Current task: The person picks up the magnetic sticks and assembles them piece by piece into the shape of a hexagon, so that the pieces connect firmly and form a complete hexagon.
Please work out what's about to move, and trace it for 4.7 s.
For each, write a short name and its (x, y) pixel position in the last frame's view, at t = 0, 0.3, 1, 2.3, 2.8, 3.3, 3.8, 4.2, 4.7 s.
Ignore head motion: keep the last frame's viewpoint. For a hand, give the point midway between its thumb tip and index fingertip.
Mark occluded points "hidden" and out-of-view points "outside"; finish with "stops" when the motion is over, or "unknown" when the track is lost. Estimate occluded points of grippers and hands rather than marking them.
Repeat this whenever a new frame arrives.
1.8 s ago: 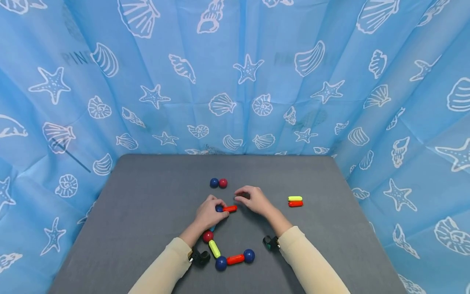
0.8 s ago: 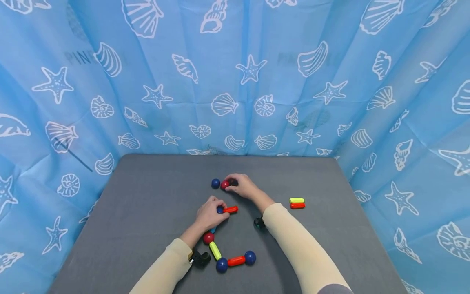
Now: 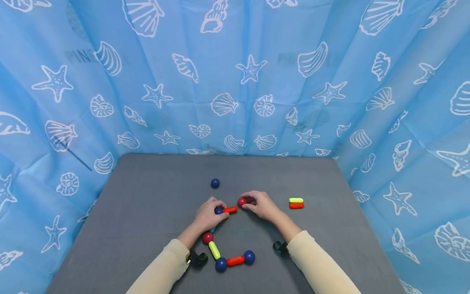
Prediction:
red magnetic stick: (230, 210) (230, 209) (219, 206) (222, 210) (222, 210) (222, 210) (222, 208) hidden hidden
red magnetic ball: (242, 202) (241, 206) (228, 200) (230, 204) (230, 205) (229, 206) (228, 204) (224, 204) (210, 207)
red magnetic stick: (297, 206) (297, 206) (297, 206) (289, 211) (258, 208) (243, 204) (239, 205) (235, 205) (222, 206)
left hand: (232, 211) (232, 212) (222, 208) (229, 210) (229, 210) (229, 210) (236, 204) (237, 207) (223, 208)
right hand: (246, 202) (245, 206) (271, 204) (293, 212) (262, 210) (246, 206) (244, 206) (243, 205) (243, 202)

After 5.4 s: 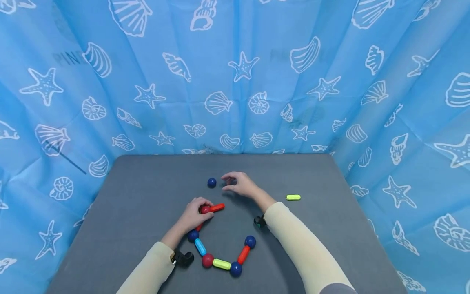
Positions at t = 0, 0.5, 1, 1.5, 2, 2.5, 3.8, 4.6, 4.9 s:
magnetic stick and ball assembly: (217, 245) (218, 245) (217, 245) (218, 243) (224, 240) (227, 239) (226, 226) stops
red magnetic stick: (199, 226) (199, 226) (198, 226) (201, 224) hidden hidden (215, 208) stops
red magnetic ball: (205, 210) (205, 210) (204, 210) (207, 206) (217, 203) (222, 205) (224, 200) stops
red magnetic stick: (217, 207) (217, 207) (217, 207) (219, 204) (228, 203) (231, 205) (235, 202) stops
blue magnetic ball: (211, 183) (211, 183) (220, 188) (235, 197) (242, 204) (242, 205) (247, 204) stops
yellow magnetic stick: (293, 197) (293, 197) (293, 197) (293, 197) (293, 197) (293, 197) hidden (291, 200) (285, 205)
left hand: (218, 210) (218, 210) (218, 210) (220, 206) (229, 204) (233, 205) (256, 242) stops
right hand: (227, 184) (216, 183) (221, 187) (238, 197) (245, 203) (245, 204) (278, 191) (296, 204) (289, 206)

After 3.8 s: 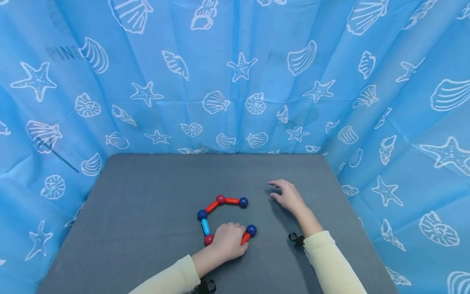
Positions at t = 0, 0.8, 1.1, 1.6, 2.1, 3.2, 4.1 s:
magnetic stick and ball assembly: (222, 225) (223, 224) (223, 224) (223, 224) (225, 224) (228, 225) (234, 218)
red magnetic stick: (211, 207) (211, 207) (211, 207) (211, 207) (211, 207) (212, 207) (223, 199)
red magnetic ball: (220, 199) (220, 199) (220, 199) (220, 199) (220, 199) (221, 199) (232, 194)
red magnetic stick: (232, 201) (232, 201) (232, 201) (232, 201) (232, 201) (233, 201) (242, 198)
yellow magnetic stick: hidden (286, 199) (280, 204) (258, 207) (247, 213) (248, 214) (256, 213)
left hand: (252, 240) (252, 243) (253, 242) (253, 240) (253, 240) (217, 223) (222, 216)
right hand: (274, 190) (291, 203) (284, 205) (261, 205) (250, 212) stops

